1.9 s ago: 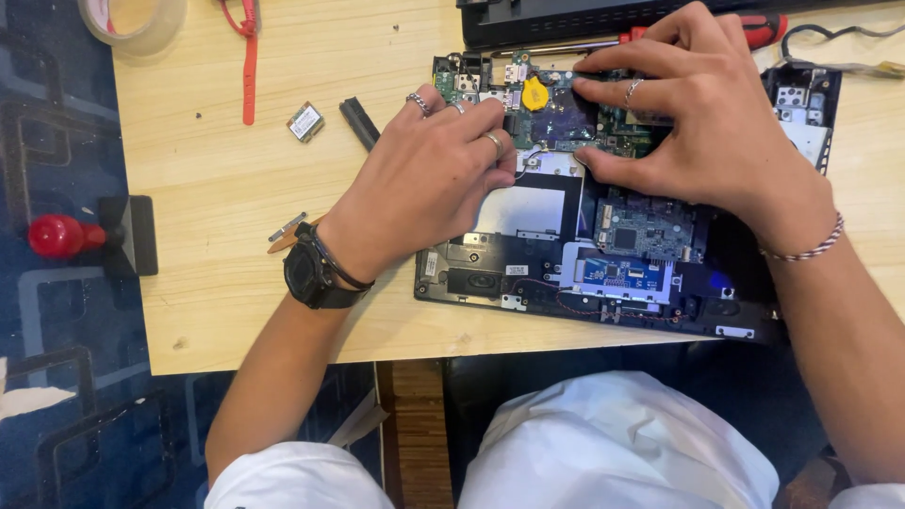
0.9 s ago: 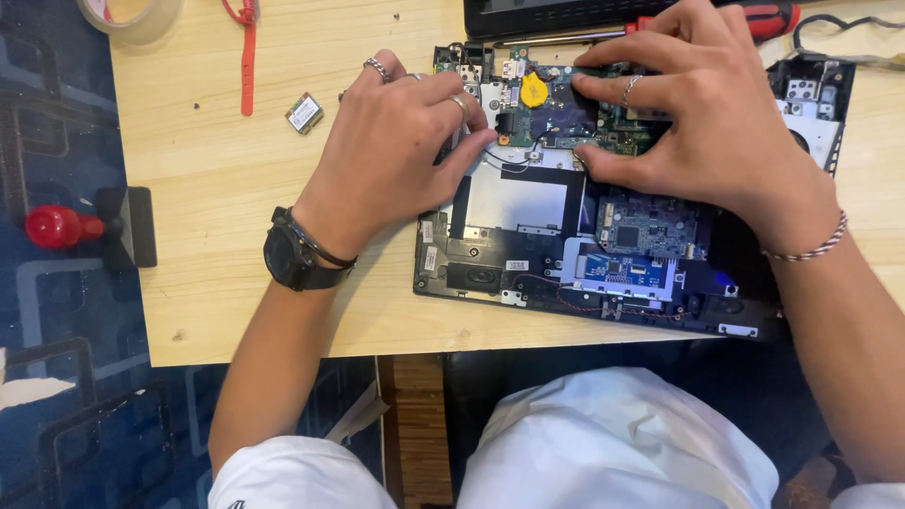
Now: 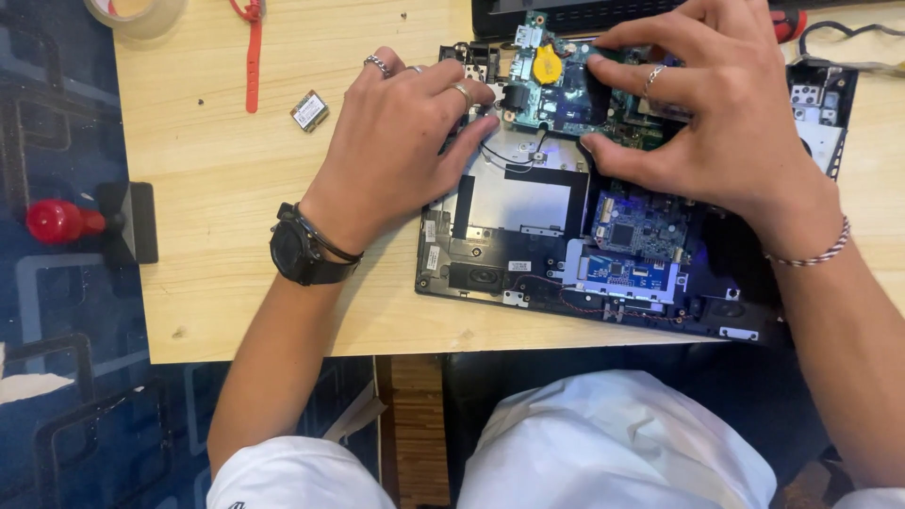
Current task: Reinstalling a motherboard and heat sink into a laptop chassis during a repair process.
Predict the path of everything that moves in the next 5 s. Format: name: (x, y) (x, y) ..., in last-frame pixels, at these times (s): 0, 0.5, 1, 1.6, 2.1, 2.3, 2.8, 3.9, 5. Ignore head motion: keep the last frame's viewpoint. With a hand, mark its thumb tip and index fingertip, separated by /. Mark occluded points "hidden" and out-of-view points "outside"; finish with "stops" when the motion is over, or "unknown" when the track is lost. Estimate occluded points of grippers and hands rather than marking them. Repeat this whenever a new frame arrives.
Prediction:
green laptop motherboard with yellow coin battery: (632, 124) (642, 129) (669, 141) (642, 147) (651, 146) (631, 129) (578, 144) (586, 146) (591, 133)
left hand: (495, 120)/(482, 102) (498, 112)/(480, 112) (488, 108)/(472, 109) (491, 110)/(474, 107) (488, 106)/(471, 106) (472, 82)/(457, 90) (458, 73)/(439, 84) (462, 73)/(446, 83) (458, 85)/(452, 81)
right hand: (582, 134)/(592, 75) (587, 139)/(610, 79) (625, 168)/(633, 89) (602, 163)/(612, 103) (605, 170)/(615, 106) (585, 148)/(601, 78) (531, 169)/(536, 104) (541, 176)/(544, 102) (548, 158)/(552, 92)

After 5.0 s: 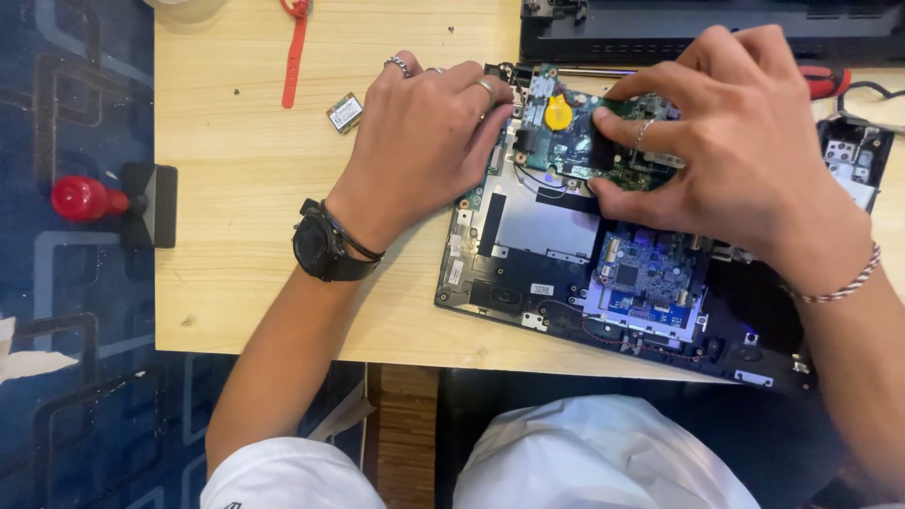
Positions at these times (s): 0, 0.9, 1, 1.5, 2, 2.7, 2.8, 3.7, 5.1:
green laptop motherboard with yellow coin battery: (632, 165) (644, 153) (645, 155) (627, 167) (616, 217) (633, 207) (632, 207) (623, 239) (626, 238)
left hand: (508, 105)/(500, 100) (526, 87)/(506, 107) (529, 92)/(509, 170) (540, 169)/(558, 73) (536, 199)/(571, 145) (555, 198)/(579, 162) (554, 197)/(580, 163) (554, 226)/(581, 186) (544, 218)/(575, 185)
right hand: (586, 185)/(597, 121) (593, 159)/(618, 101) (593, 152)/(621, 99) (675, 77)/(749, 28) (697, 144)/(713, 79) (714, 130)/(723, 159) (712, 135)/(722, 166) (698, 168)/(705, 119) (696, 178)/(712, 120)

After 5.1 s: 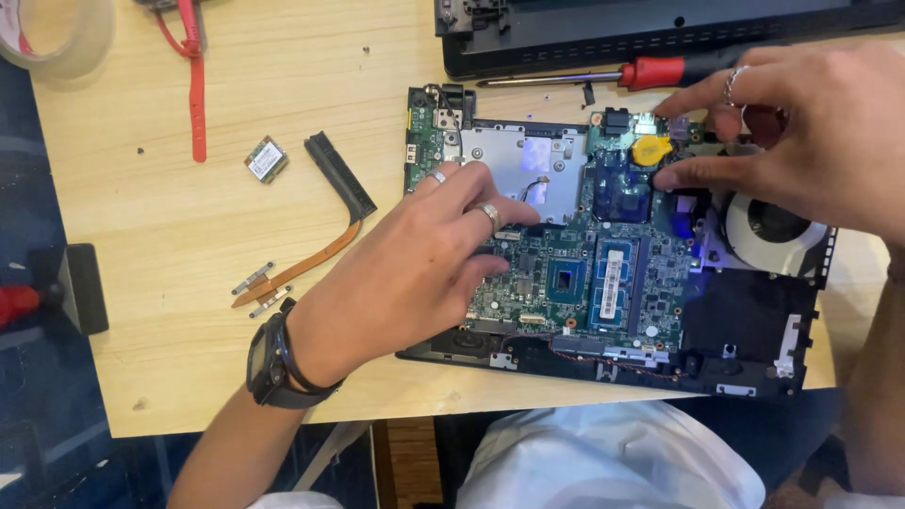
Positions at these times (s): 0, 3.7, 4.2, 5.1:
green laptop motherboard with yellow coin battery: (594, 263) (580, 259) (574, 250) (688, 221)
left hand: (500, 261)/(528, 222) (490, 260)/(526, 227) (486, 260)/(519, 223) (555, 270)/(580, 225)

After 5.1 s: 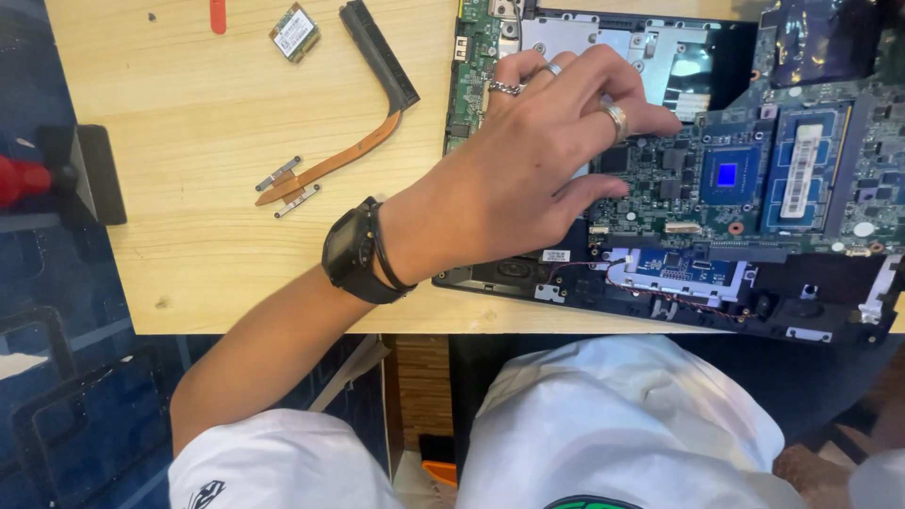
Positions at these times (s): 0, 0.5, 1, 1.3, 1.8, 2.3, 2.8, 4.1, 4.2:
green laptop motherboard with yellow coin battery: (764, 153) (772, 153) (795, 56) outside outside outside (813, 37) (706, 105) (714, 103)
left hand: (616, 186)/(663, 125) (618, 179)/(677, 126) (609, 81)/outside (588, 43)/outside outside (633, 36)/(590, 55) (619, 91)/(565, 119) (595, 103)/(544, 126) (598, 105)/(546, 127)

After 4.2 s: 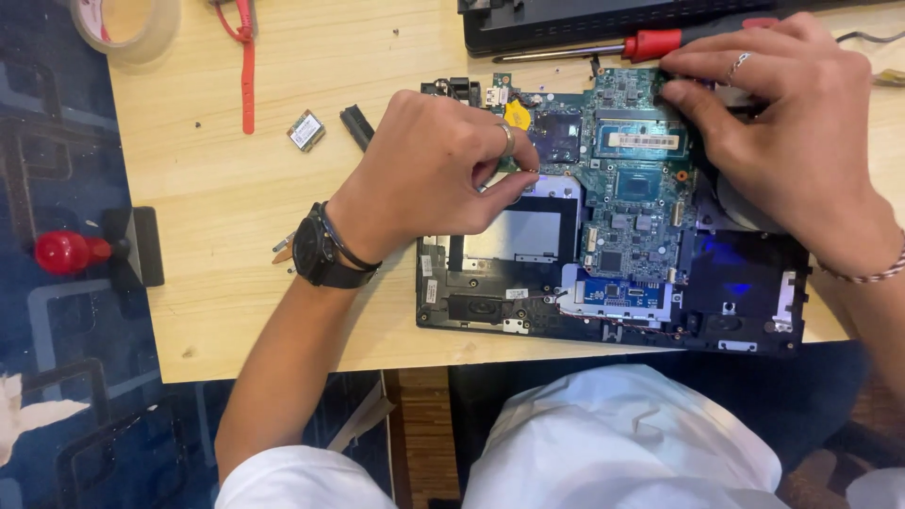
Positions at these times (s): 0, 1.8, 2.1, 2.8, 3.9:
green laptop motherboard with yellow coin battery: (622, 163) (818, 137) hidden hidden outside
left hand: (527, 171)/(490, 188) (505, 142)/(500, 141) outside/(339, 62) (466, 63)/(446, 124) (574, 186)/(561, 152)
right hand: (663, 78)/(668, 66) (833, 21)/(819, 40) unknown

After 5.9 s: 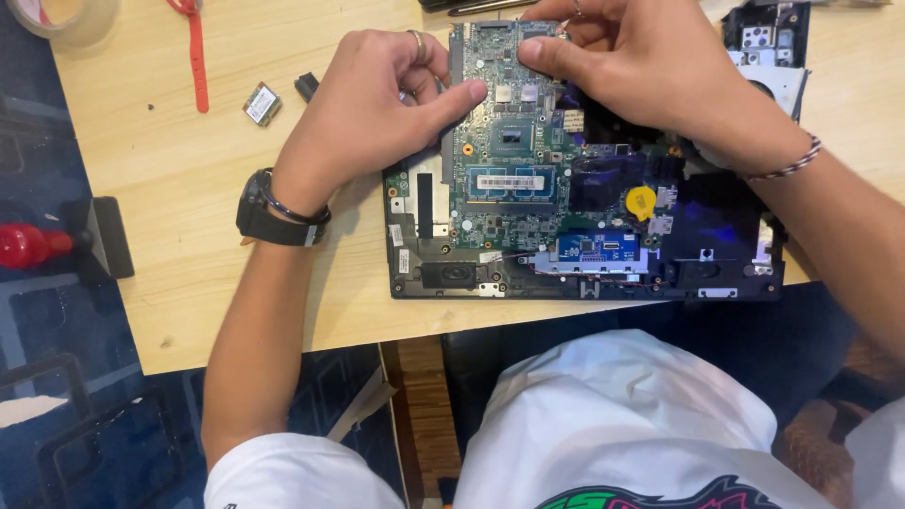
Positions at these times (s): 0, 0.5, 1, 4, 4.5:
green laptop motherboard with yellow coin battery: (534, 156) (533, 151) (537, 152) (565, 45) (549, 25)
left hand: (487, 89)/(438, 106) (480, 104)/(455, 47) (481, 103)/(452, 59) (420, 19)/(441, 2) (419, 13)/(458, 34)
right hand: (524, 54)/(529, 25) (527, 54)/(527, 23) (527, 31)/(523, 32) outside unknown

